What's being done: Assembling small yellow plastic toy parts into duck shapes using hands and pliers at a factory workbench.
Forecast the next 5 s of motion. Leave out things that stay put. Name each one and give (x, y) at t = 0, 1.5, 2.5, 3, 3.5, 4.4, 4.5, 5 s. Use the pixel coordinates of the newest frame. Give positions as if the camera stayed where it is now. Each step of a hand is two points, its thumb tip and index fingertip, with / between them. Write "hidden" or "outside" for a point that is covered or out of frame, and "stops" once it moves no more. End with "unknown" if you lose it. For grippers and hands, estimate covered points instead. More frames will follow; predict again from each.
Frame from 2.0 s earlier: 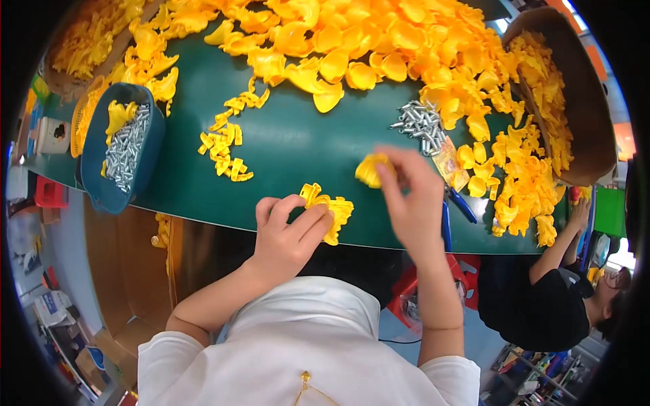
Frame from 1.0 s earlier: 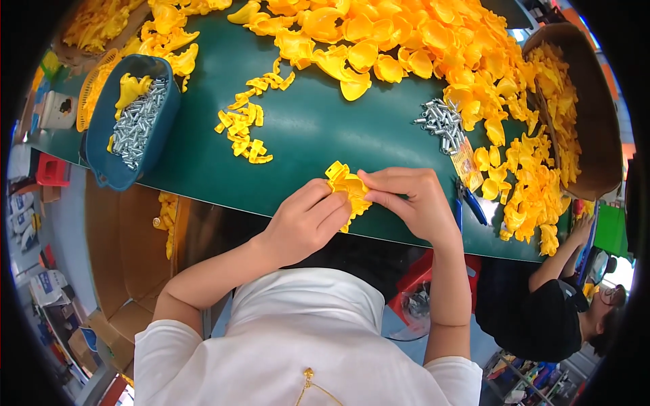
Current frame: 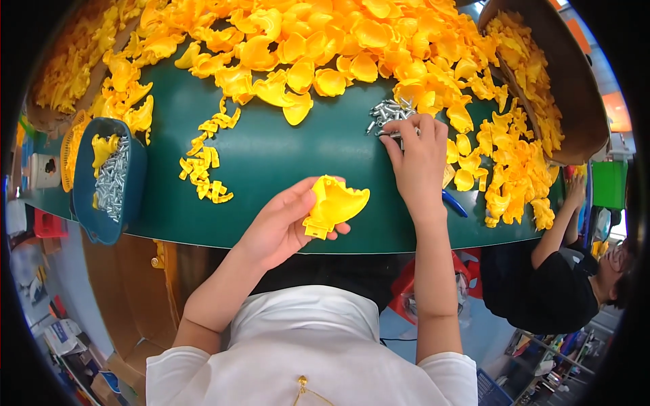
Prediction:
yellow duck body half: (331, 207) (340, 226) (340, 233) (323, 214) (321, 211) (324, 221) (319, 221) (287, 200)
yellow curved plastic shell: (336, 201) (343, 222) (345, 230) (327, 212) (326, 207) (326, 216) (321, 217) (288, 196)
small silver metal spring: hidden (356, 209) (353, 212) (334, 182) (323, 174) (296, 204) (295, 204) (255, 183)
yellow duck body half: hidden hidden hidden hidden hidden (455, 128) (409, 201) (376, 212)
left hand: (310, 190)/(341, 183) (323, 206)/(350, 195) (324, 211)/(351, 204) (295, 188)/(335, 186) (291, 187)/(325, 183) (297, 222)/(328, 184) (293, 224)/(329, 181) (249, 203)/(296, 160)
right hand: (389, 139)/(392, 131) (363, 208)/(361, 200) (359, 211)/(360, 204) (369, 231)/(371, 230) (323, 225)/(322, 217) (463, 145)/(459, 133) (430, 194)/(417, 180) (364, 213)/(376, 185)

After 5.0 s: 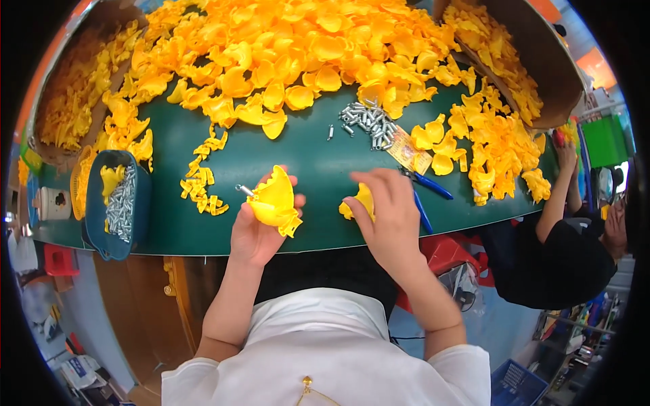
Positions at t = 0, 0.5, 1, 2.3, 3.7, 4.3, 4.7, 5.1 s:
yellow duck body half: (275, 203) (314, 221) (325, 230) (332, 218) (337, 224) (323, 218) (308, 214) (282, 223)
small silver metal spring: (246, 191) (302, 230) (322, 247) (304, 209) (321, 198) (292, 207) (289, 213) (313, 226)
yellow duck body half: (359, 204) (376, 217) (349, 230) (345, 224) (344, 230) (332, 224) (315, 229) (287, 233)
left hand: (240, 206)/(281, 168) (313, 253)/(309, 186) (334, 269)/(329, 197) (322, 223)/(336, 195) (330, 218)/(323, 178) (322, 227)/(314, 190) (293, 236)/(293, 190) (276, 234)/(275, 211)
right hand: (348, 206)/(353, 178) (363, 235)/(376, 198) (337, 256)/(345, 208) (342, 244)/(354, 214) (355, 227)/(349, 206) (331, 243)/(348, 208) (323, 242)/(335, 206) (292, 245)/(294, 219)

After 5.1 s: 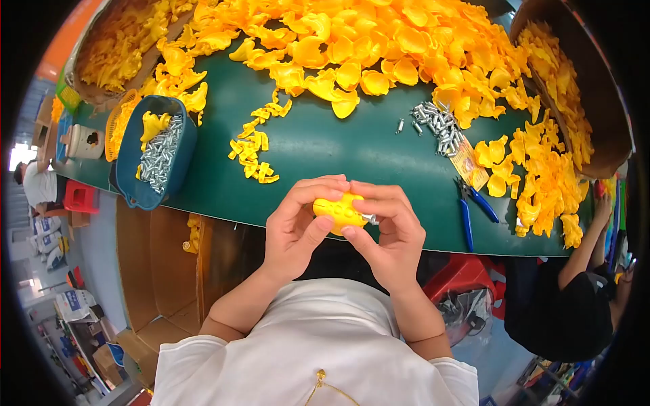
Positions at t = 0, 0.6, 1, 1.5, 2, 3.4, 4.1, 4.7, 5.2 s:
yellow duck body half: (338, 208) (231, 232) hidden hidden hidden hidden hidden hidden hidden
small silver metal spring: (370, 218) (237, 251) hidden hidden hidden hidden hidden hidden hidden
yellow duck body half: (341, 219) (238, 236) hidden hidden hidden hidden hidden hidden hidden
small silver metal spring: (400, 126) (400, 126) (400, 126) (407, 159) (377, 203) (363, 211) (371, 212) (379, 214) (380, 212)
yellow duck body half: (322, 86) (322, 86) (322, 86) (341, 146) (353, 204) (340, 193) (349, 191) (355, 192) (355, 190)
yellow curved plastic shell: (345, 105) (345, 105) (345, 105) (354, 112) (351, 112) (366, 134) (360, 191) (364, 196) (364, 195)
left hand: (330, 218)/(335, 194) (184, 219)/(228, 224) (175, 225)/(170, 215) (321, 155)/(327, 142) (342, 226)/(350, 208) (337, 218)/(340, 204) (352, 219)/(355, 208) (350, 219)/(356, 209) (349, 221)/(360, 206)
right hand: (341, 232)/(352, 207) (292, 252)/(291, 225) (413, 139)/(410, 129) (409, 165)/(404, 153) (382, 207)/(380, 200) (377, 134)/(370, 120) (365, 195)/(366, 181) (376, 199)/(358, 179) (375, 204)/(359, 179)

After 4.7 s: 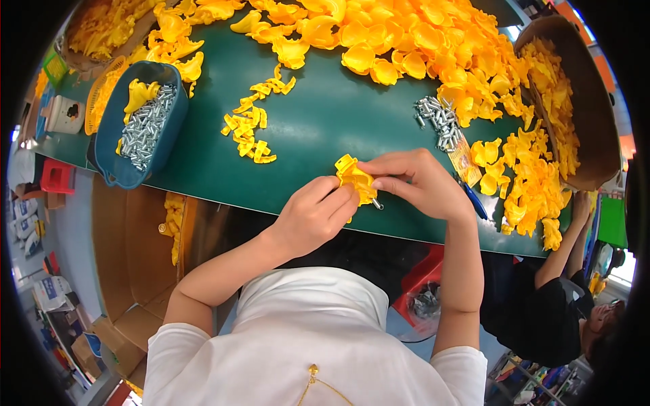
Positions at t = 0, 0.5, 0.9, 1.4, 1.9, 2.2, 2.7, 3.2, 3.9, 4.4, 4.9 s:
small silver metal spring: (377, 203) (379, 201) (359, 189) (334, 173) (375, 162) (375, 161) (380, 158) (343, 199) (326, 195) (325, 204) (353, 219)
yellow duck body half: (352, 179) (353, 177) (344, 205) (318, 192) (360, 180) (360, 177) (360, 177) (365, 217) (359, 196) (352, 194) (366, 203)
yellow curved plastic shell: (363, 184) (362, 182) (348, 200) (319, 187) (360, 175) (361, 174) (364, 171) (364, 215) (356, 193) (350, 192) hidden
small yellow plastic strip: hidden hidden hidden (299, 138) (379, 183) (371, 183) (376, 180) hidden hidden hidden hidden
yellow duck body half: hidden hidden hidden hidden hidden hidden hidden hidden (475, 131) (410, 185) (388, 209)
left hand: (346, 206)/(353, 197) (344, 209)/(357, 194) (327, 225)/(335, 215) (309, 218)/(323, 199) (355, 203)/(360, 190) (354, 202)/(365, 189) (355, 207)/(369, 196) (343, 187)/(386, 207) (343, 169)/(376, 166) (340, 175)/(357, 157) (363, 191)/(378, 170)
right hand: (375, 187)/(358, 166) (374, 192)/(358, 166) (361, 196)/(345, 180) (311, 146)/(309, 140) (387, 186)/(389, 181) (379, 191)/(384, 188) (381, 187)/(384, 179) (437, 166)/(435, 154) (486, 114)/(481, 113) (400, 191)/(421, 161) (373, 236)/(392, 189)

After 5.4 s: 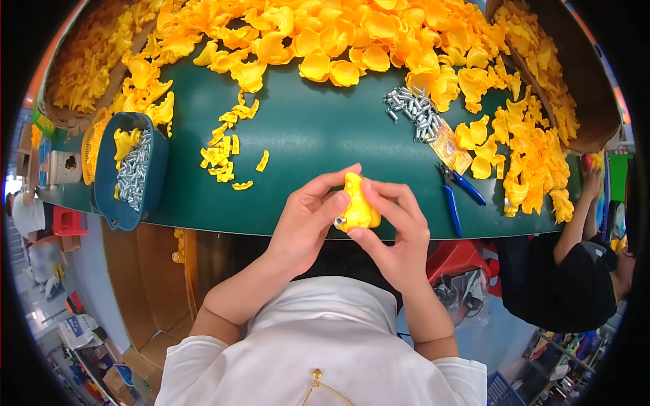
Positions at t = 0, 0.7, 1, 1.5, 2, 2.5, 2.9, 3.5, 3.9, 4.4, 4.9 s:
small silver metal spring: (339, 221) (302, 197) (296, 202) (322, 198) (352, 221) (175, 277) hidden hidden hidden hidden hidden
yellow duck body half: (350, 205) (335, 211) (334, 214) (330, 192) (316, 208) (159, 278) hidden hidden hidden hidden hidden
yellow duck body half: (364, 208) (348, 218) (347, 221) (337, 209) (322, 217) (163, 282) hidden hidden hidden hidden hidden
small silver metal spring: hidden hidden hidden hidden hidden hidden (386, 114) (389, 162) (376, 183) stops
yellow duck body half: (249, 75) (249, 75) (249, 75) (249, 75) (249, 75) (249, 75) (249, 75) (349, 174) (354, 190) stops
left hand: (345, 200)/(355, 172) (335, 238)/(331, 180) (333, 242)/(322, 186) (297, 206)/(315, 175) (322, 221)/(311, 201) (130, 265)/(149, 262) (184, 243)/(178, 236) (320, 196)/(331, 184) (338, 214)/(346, 204) stops
right hand: (349, 235)/(361, 188) (338, 242)/(359, 183) (341, 244)/(356, 200) (345, 234)/(363, 187) (323, 228)/(326, 205) (346, 186)/(344, 164) (391, 118)/(398, 115) (393, 164)/(389, 155) (381, 183)/(377, 178) (379, 177)/(375, 178) (377, 176)/(374, 177)

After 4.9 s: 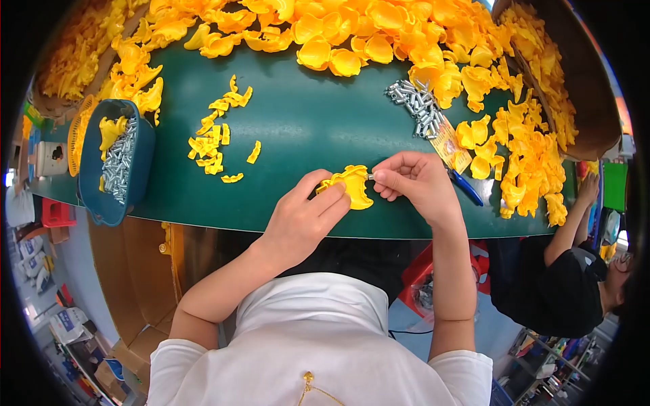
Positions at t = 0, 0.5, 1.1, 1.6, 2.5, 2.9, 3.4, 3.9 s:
small yellow plastic strip: (254, 152) (254, 152) (254, 152) (254, 152) (260, 158) (320, 187) (326, 193) hidden
small silver metal spring: (372, 177) (365, 177) (358, 191) (354, 209) (310, 172) (309, 165) (311, 167) (322, 170)
yellow duck body half: (349, 187) (344, 190) (333, 213) (321, 214) (301, 195) (307, 189) stops
left hand: (333, 210)/(342, 201) (326, 210)/(334, 201) (333, 234)/(325, 199) (312, 191)/(330, 197) (298, 222)/(305, 208) (310, 215)/(316, 202) (310, 215)/(317, 204) (298, 219)/(303, 214)
right hand: (376, 172)/(372, 172) (367, 173)/(366, 171) (361, 190)/(360, 190) (355, 212)/(360, 214) (276, 151)/(271, 143) (333, 188)/(333, 185) (337, 192)/(336, 188) (350, 152)/(342, 139)

